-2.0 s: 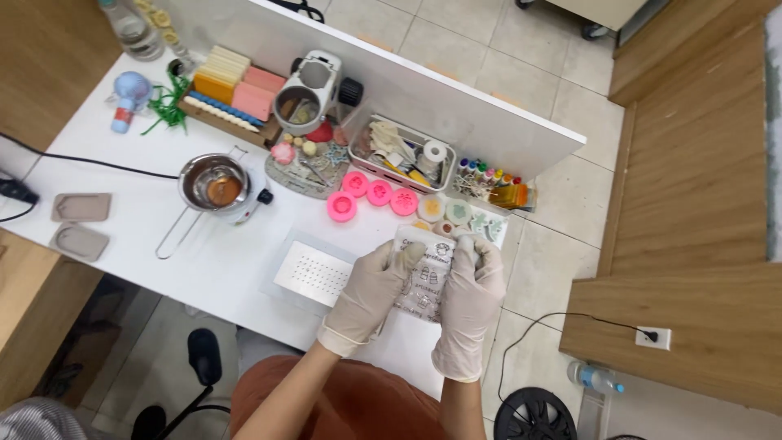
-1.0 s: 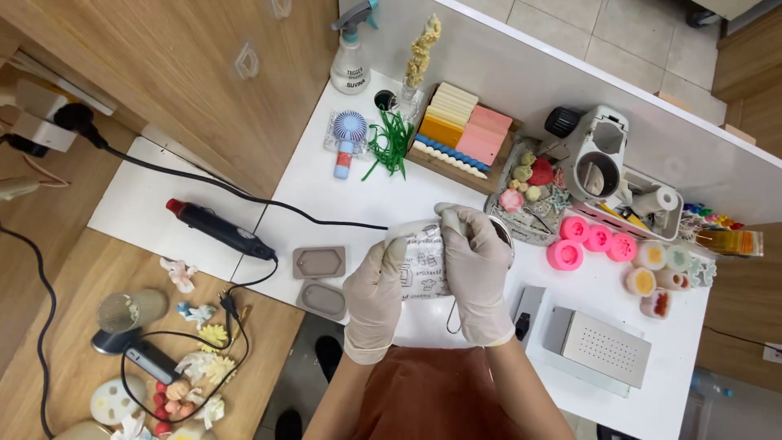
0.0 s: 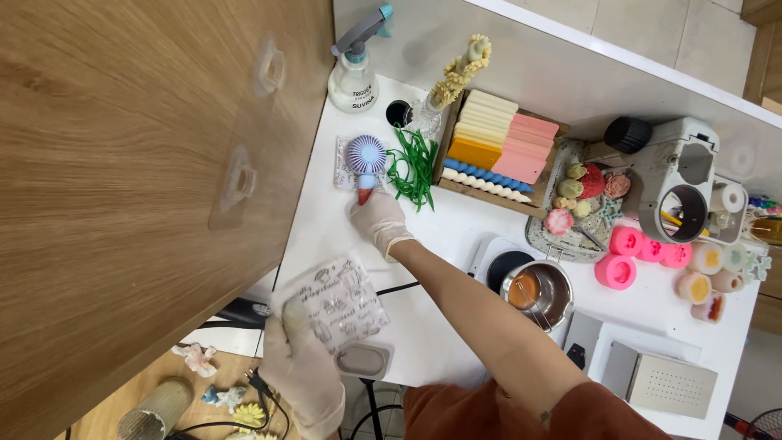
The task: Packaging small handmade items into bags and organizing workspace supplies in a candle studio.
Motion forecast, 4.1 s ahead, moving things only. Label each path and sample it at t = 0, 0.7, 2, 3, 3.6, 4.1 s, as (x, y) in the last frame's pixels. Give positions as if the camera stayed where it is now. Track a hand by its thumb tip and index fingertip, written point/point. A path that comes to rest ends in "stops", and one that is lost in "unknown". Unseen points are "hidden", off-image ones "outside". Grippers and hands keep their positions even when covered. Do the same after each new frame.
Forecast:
printed plastic packaging bag: (334, 304) (347, 154) (354, 164) (343, 177) (412, 186) (518, 200)
small blue handheld fan: (365, 167) (490, 173) (370, 165) (364, 184) (374, 186) (374, 186)
left hand: (292, 309)/(299, 304) (327, 127)/(326, 140) (345, 144)/(338, 141) (332, 169)/(326, 170) (351, 152)/(336, 141) (483, 299)/(453, 292)
right hand: (357, 201)/(370, 201) (459, 221)/(466, 222) (371, 201)/(385, 197) (358, 228)/(382, 212) (580, 264)/(567, 252) (634, 322)/(623, 314)

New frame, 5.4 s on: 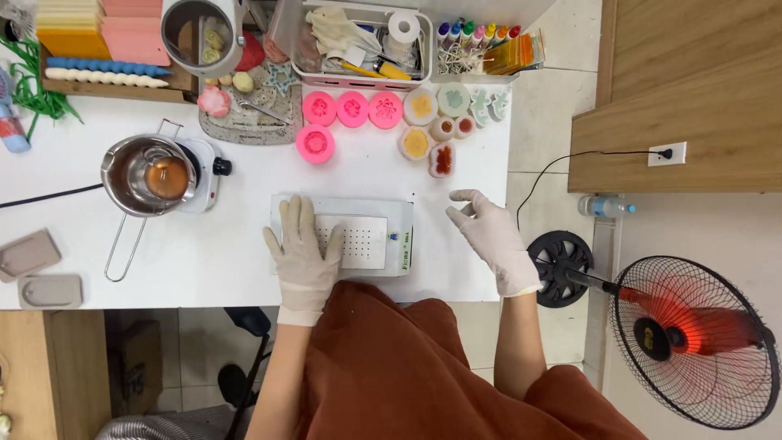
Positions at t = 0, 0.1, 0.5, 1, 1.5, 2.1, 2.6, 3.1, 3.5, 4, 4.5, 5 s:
round pink silicone mold: (352, 109) (352, 109) (352, 109) (352, 109) (352, 109) (353, 105) (343, 104) (280, 187) (262, 237) (187, 238) (69, 227) (9, 237)
left hand: (341, 234)/(304, 202) (344, 225)/(310, 193) (333, 213)/(309, 191) (347, 212)/(329, 193) (355, 220)/(338, 194) (358, 222)/(342, 198) (356, 215)/(341, 194) (309, 181)/(320, 177) (285, 213)/(295, 205) (208, 209)/(239, 207) (107, 199)/(132, 210) (26, 219)/(41, 229)
right hand: (451, 213)/(455, 199) (437, 213)/(442, 197) (396, 166)/(418, 136) (399, 133)/(428, 102) (400, 133)/(432, 107) (361, 130)/(390, 86) (353, 128)/(371, 93) (298, 224)/(329, 147) (303, 237)/(297, 213) (236, 243)/(234, 212) (131, 238)/(118, 219) (67, 243)/(63, 228)

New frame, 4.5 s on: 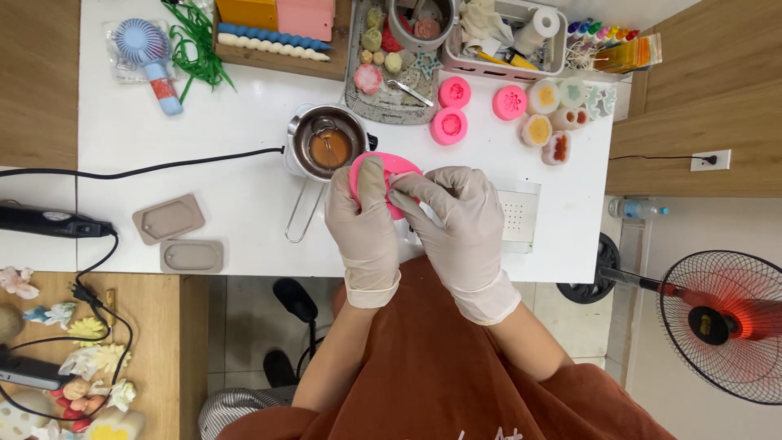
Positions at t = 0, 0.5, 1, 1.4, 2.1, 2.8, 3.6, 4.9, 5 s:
round pink silicone mold: (385, 185) (243, 194) (186, 204) (315, 197) (528, 214) (537, 192) stops
round pink silicone mold: (448, 125) (448, 125) (448, 125) (448, 125) (448, 125) (448, 125) (448, 125) (477, 101) (486, 91)
left hand: (373, 164)/(381, 176) (258, 184)/(259, 195) (185, 199)/(193, 214) (326, 190)/(315, 193) (497, 246)/(475, 233) (465, 147)/(434, 152) (447, 139)/(446, 147) (421, 194)/(417, 196) (415, 200)/(411, 202)
right hand: (397, 201)/(404, 181) (298, 209)/(299, 193) (345, 141)/(344, 128) (366, 220)/(369, 138) (493, 236)/(512, 184) (550, 152)/(530, 144) (508, 119)/(506, 116) (469, 112)/(490, 89) (478, 105)/(500, 80)

